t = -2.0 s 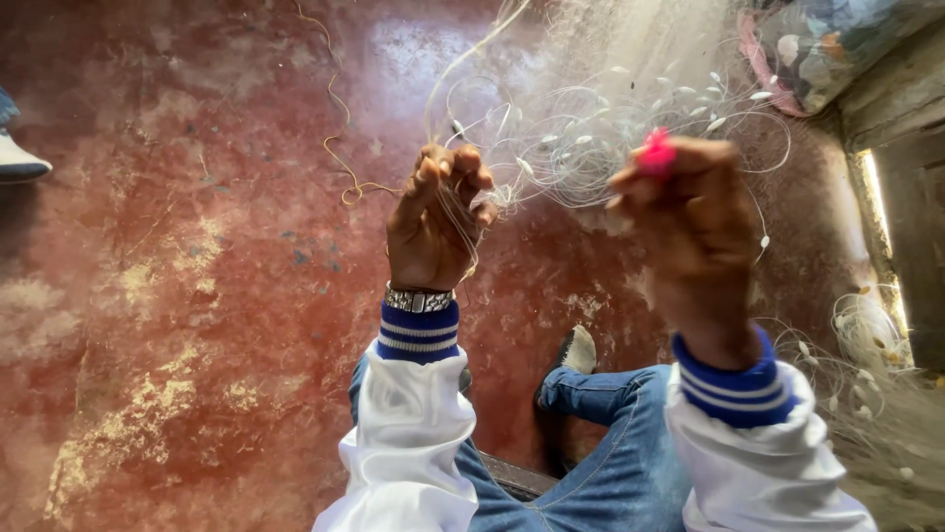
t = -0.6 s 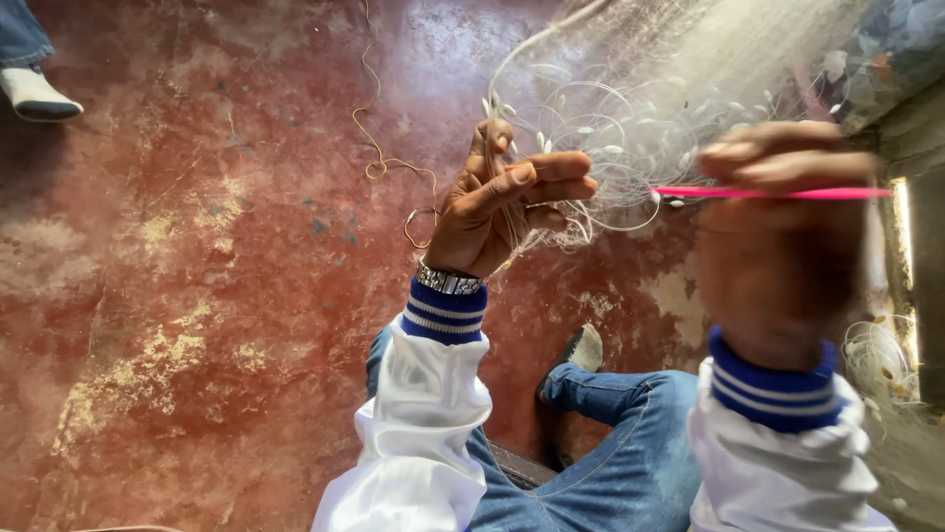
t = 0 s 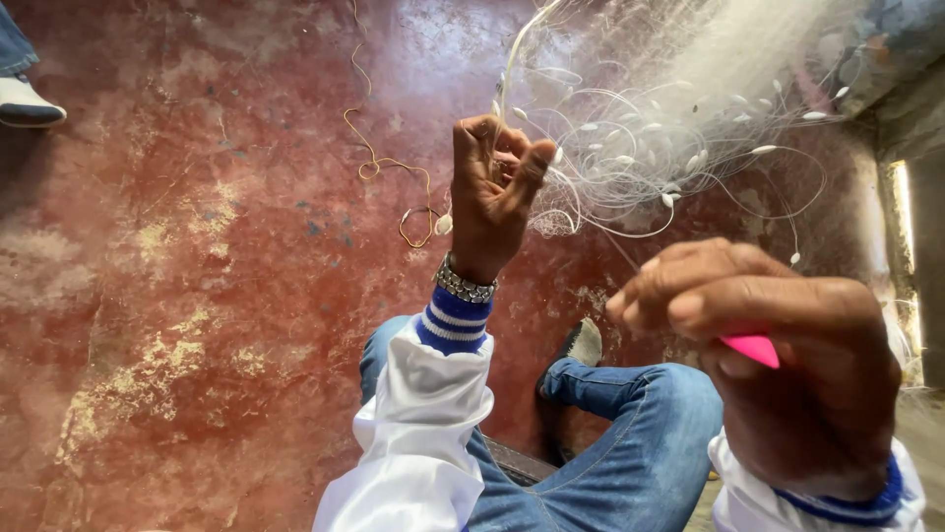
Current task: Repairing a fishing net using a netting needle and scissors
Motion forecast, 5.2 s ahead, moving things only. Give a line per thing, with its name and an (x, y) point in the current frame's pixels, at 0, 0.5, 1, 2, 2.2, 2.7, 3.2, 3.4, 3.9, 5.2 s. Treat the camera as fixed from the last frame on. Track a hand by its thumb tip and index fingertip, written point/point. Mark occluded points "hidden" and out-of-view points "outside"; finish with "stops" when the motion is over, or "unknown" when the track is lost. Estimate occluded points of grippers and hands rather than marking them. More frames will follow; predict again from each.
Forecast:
pink netting needle: (750, 347) (574, 156) (648, 165) (687, 164) (692, 154) (710, 149) (743, 205) (467, 360) (579, 169) (608, 212)
white fishing net with floats: (628, 126) (618, 111) (609, 139) (629, 160) (620, 147) (600, 132) (615, 126) (626, 126) (607, 115) (602, 123)
left hand: (546, 150)/(512, 143) (529, 149)/(518, 149) (542, 157)/(534, 154) (569, 205)/(530, 176) (570, 206)/(532, 177) (561, 195)/(525, 168) (553, 195)/(514, 155) (579, 200)/(525, 166) (507, 151)/(489, 157) (546, 189)/(510, 161)
right hand: (712, 345)/(689, 315) (587, 158)/(584, 152) (636, 172)/(612, 158) (658, 158)/(708, 159) (662, 146)/(715, 148) (669, 151)/(720, 134) (743, 222)/(751, 207) (515, 365)/(506, 335) (588, 184)/(585, 186) (595, 226)/(593, 205)

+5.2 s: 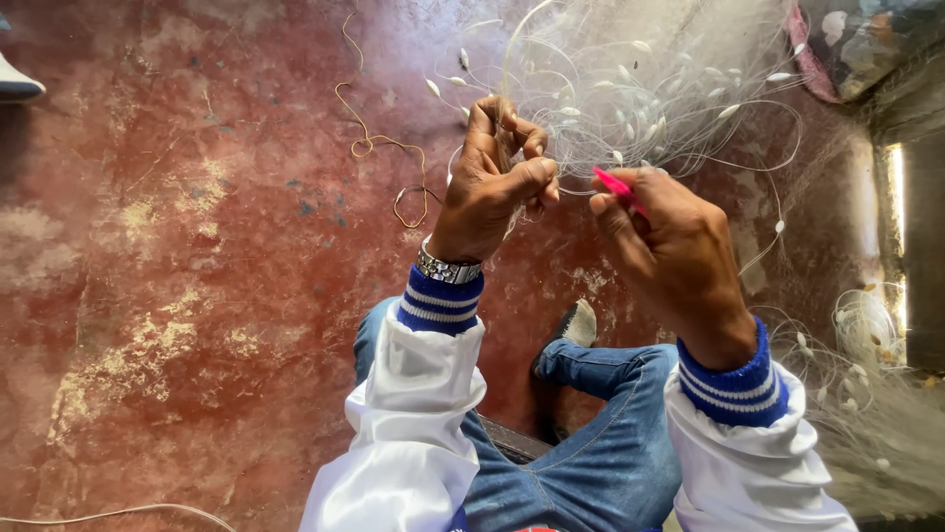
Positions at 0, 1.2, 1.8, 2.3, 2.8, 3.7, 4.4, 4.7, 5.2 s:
pink netting needle: (616, 186) (636, 88) (782, 88) (868, 202) (595, 214) (776, 309) (564, 309) (659, 339) (795, 307)
white fishing net with floats: (613, 92) (598, 91) (615, 101) (624, 96) (633, 96) (635, 105) (641, 131) (643, 112) (638, 92)
left hand: (551, 163)/(514, 132) (535, 126)/(558, 127) (539, 129)/(555, 146) (483, 111)/(491, 130) (540, 141)/(525, 144) (519, 127)/(505, 134) (533, 136)/(515, 137) (538, 137)/(508, 133) (545, 141)/(519, 120)
right hand: (603, 201)/(600, 179) (641, 113)/(646, 105) (806, 89)/(797, 74) (872, 214)/(848, 191) (615, 201)/(600, 189) (756, 313)/(752, 290) (573, 320)/(555, 300) (657, 342)/(634, 319) (773, 313)/(771, 293)

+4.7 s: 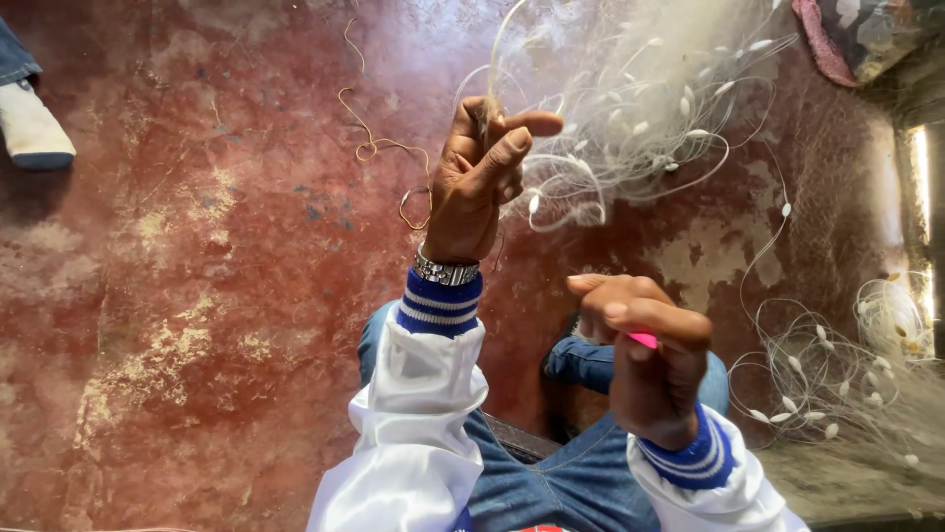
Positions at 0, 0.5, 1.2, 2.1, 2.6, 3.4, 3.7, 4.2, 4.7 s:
pink netting needle: (642, 338) (778, 303) (563, 134) (881, 192) (655, 184) (603, 226) (591, 237) (569, 236) (579, 224)
white fishing net with floats: (628, 106) (622, 87) (602, 77) (608, 81) (605, 86) (611, 92) stops
left hand: (522, 136)/(493, 133) (530, 140)/(502, 120) (518, 122)/(515, 132) (515, 123)/(504, 127) (503, 127)/(497, 125) (517, 130)/(514, 132) (533, 134)/(529, 130) (513, 134)/(509, 112) (508, 134)/(507, 105)
right hand: (640, 341)/(618, 319) (756, 310)/(754, 289) (575, 135)/(573, 126) (908, 202)/(812, 199) (642, 197)/(643, 182) (574, 218)/(578, 221) (560, 228)/(575, 222) (547, 227)/(564, 213) (549, 218)/(545, 202)

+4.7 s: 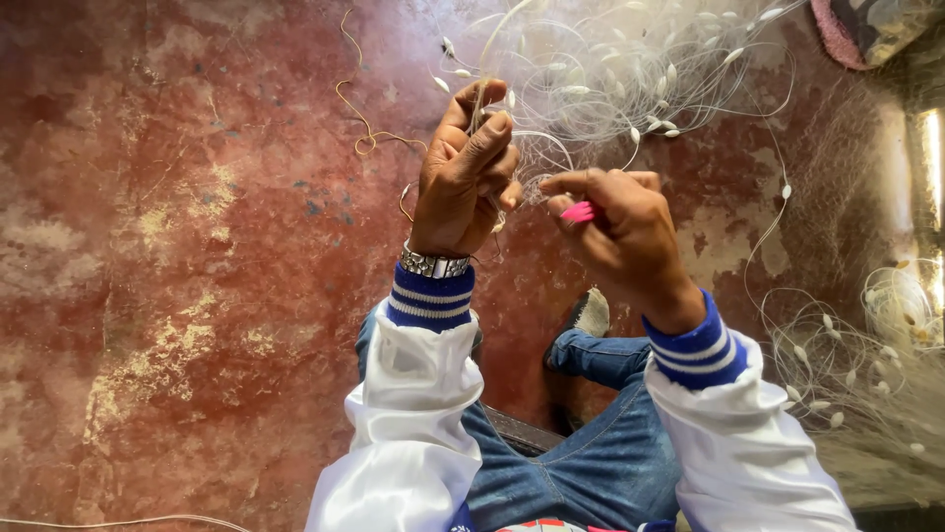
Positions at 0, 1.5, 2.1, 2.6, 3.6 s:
pink netting needle: (579, 213) (564, 129) (466, 143) (457, 146) (466, 162)
white fishing net with floats: (613, 77) (628, 67) (626, 76) (618, 86) (582, 96)
small scissors: hidden (621, 524) (621, 524) (606, 494) (591, 462)
left hand: (505, 121)/(504, 90) (531, 143)/(533, 118) (442, 101)/(459, 105) (443, 107)/(458, 109) (461, 120)/(475, 129)
right hand: (549, 207)/(544, 191) (572, 136)/(579, 122) (561, 360)/(566, 345) (571, 528)/(570, 515) (609, 482)/(585, 458)

